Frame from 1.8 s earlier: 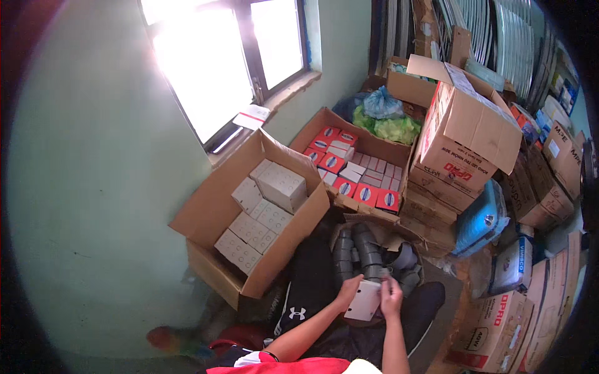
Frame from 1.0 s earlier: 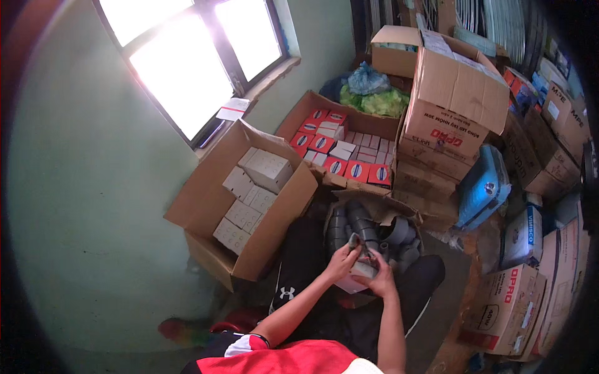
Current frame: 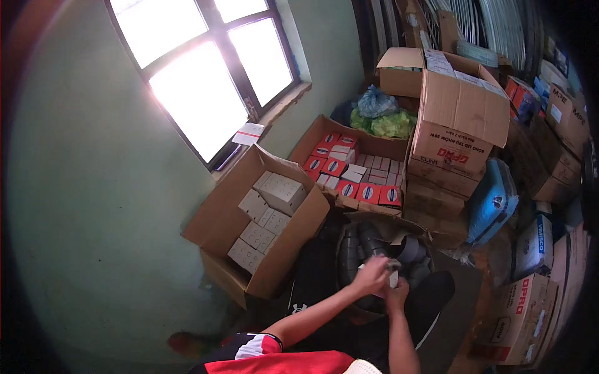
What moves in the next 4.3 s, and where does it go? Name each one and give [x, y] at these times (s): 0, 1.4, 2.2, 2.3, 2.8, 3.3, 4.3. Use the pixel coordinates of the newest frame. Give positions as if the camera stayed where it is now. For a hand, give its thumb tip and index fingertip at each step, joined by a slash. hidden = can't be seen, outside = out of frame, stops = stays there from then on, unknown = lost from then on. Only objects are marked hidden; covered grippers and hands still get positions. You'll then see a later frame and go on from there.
white plastic electrical box: [391, 279] [382, 285] [385, 274] [396, 269] [383, 276] [401, 272] [376, 270]
multicolored cleaning rag: [389, 265] [373, 267] [355, 258] [351, 264] [363, 270] [376, 276] [365, 303]
left hand: [389, 272]/[392, 261] [375, 275]/[379, 267] [355, 258]/[357, 257] [353, 260]/[357, 262] [383, 282]/[384, 274] [372, 264]/[385, 268] [353, 261]/[368, 258]
right hand: [383, 278]/[388, 275] [373, 290]/[383, 285] [393, 277]/[395, 272] [407, 274]/[400, 268] [407, 273]/[390, 267] [422, 271]/[408, 263] [364, 299]/[369, 287]

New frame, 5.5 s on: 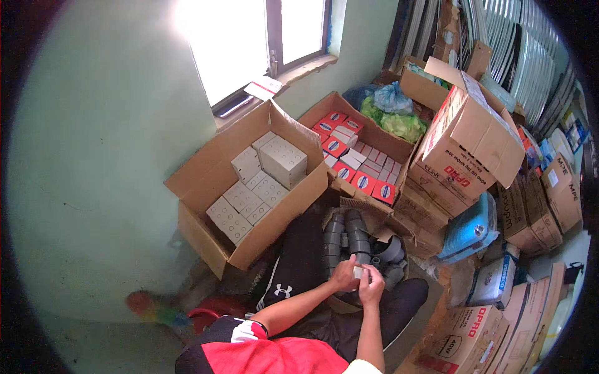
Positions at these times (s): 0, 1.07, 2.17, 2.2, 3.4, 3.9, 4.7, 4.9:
white plastic electrical box: [358, 274] [350, 286] [346, 300] [346, 301] [364, 277] [364, 276] [364, 278] [361, 281]
left hand: [362, 274]/[357, 258] [359, 275]/[358, 262] [366, 280]/[359, 285] [366, 281]/[360, 285] [358, 264]/[359, 257] [360, 262]/[360, 255] [359, 263]/[361, 254] [358, 268]/[362, 259]
right hand: [368, 269]/[366, 267] [362, 264]/[358, 262] [381, 265]/[372, 255] [382, 266]/[374, 255] [354, 276]/[364, 272] [357, 280]/[367, 276] stops

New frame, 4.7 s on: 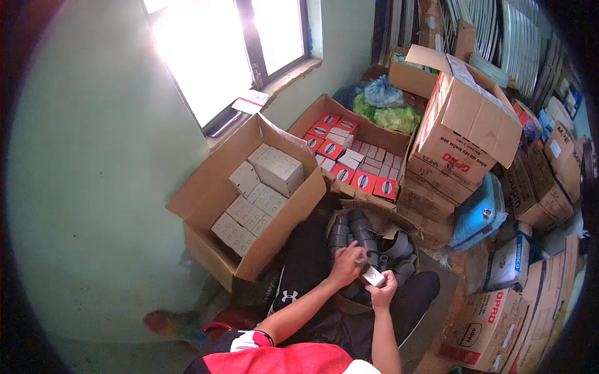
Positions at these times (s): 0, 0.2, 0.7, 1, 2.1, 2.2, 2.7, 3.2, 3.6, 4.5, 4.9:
white plastic electrical box: [373, 277] [369, 281] [368, 278] [391, 255] [352, 255] [352, 253] [351, 251] [361, 265] [364, 263] [366, 262] [370, 265]
multicolored cleaning rag: [361, 259] [365, 268] [354, 255] [347, 266] hidden hidden [369, 271] [370, 270] [368, 273] [372, 275] [376, 276]
left hand: [365, 263]/[366, 254] [366, 268]/[368, 259] [361, 258]/[359, 251] [352, 258]/[348, 262] [339, 247]/[358, 249] [339, 247]/[358, 248] [340, 245]/[355, 244] [360, 260]/[367, 265] [361, 258]/[367, 265] [363, 256]/[371, 262] [368, 260]/[375, 267]
right hand: [367, 282]/[378, 279] [365, 283]/[373, 278] [364, 283]/[375, 278] [393, 272]/[397, 266] [350, 273]/[377, 254] [349, 273]/[380, 254] [371, 266]/[375, 265] [362, 271]/[371, 262] [365, 275]/[371, 264] [360, 277]/[362, 270] [367, 276]/[369, 269]

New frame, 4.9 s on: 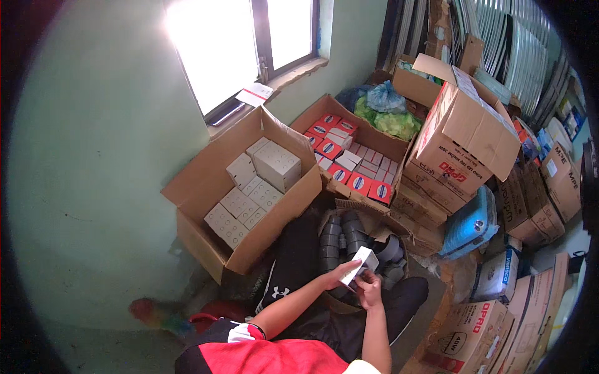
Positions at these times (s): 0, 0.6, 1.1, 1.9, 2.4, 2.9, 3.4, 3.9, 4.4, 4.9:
white plastic electrical box: [360, 266] [358, 267] [354, 267] [354, 268] [356, 269] [336, 257] [235, 196] [204, 215] [204, 218] [204, 223]
multicolored cleaning rag: [366, 278] [364, 282] [358, 280] [360, 279] [362, 280] [381, 270] [376, 268] [371, 267] [374, 269] [375, 269]
left hand: [359, 261]/[365, 269] [359, 264]/[364, 271] [354, 263]/[357, 269] [355, 264]/[359, 272] [359, 263]/[363, 266] [331, 256]/[341, 252] [246, 213]/[225, 174] [207, 227]/[194, 192] [206, 230]/[195, 196] [205, 234]/[193, 199]
right hand: [357, 276]/[359, 270] [357, 280]/[358, 275] [349, 284]/[350, 280] [356, 282]/[358, 275] [353, 281]/[358, 274] [380, 270]/[384, 263] stops

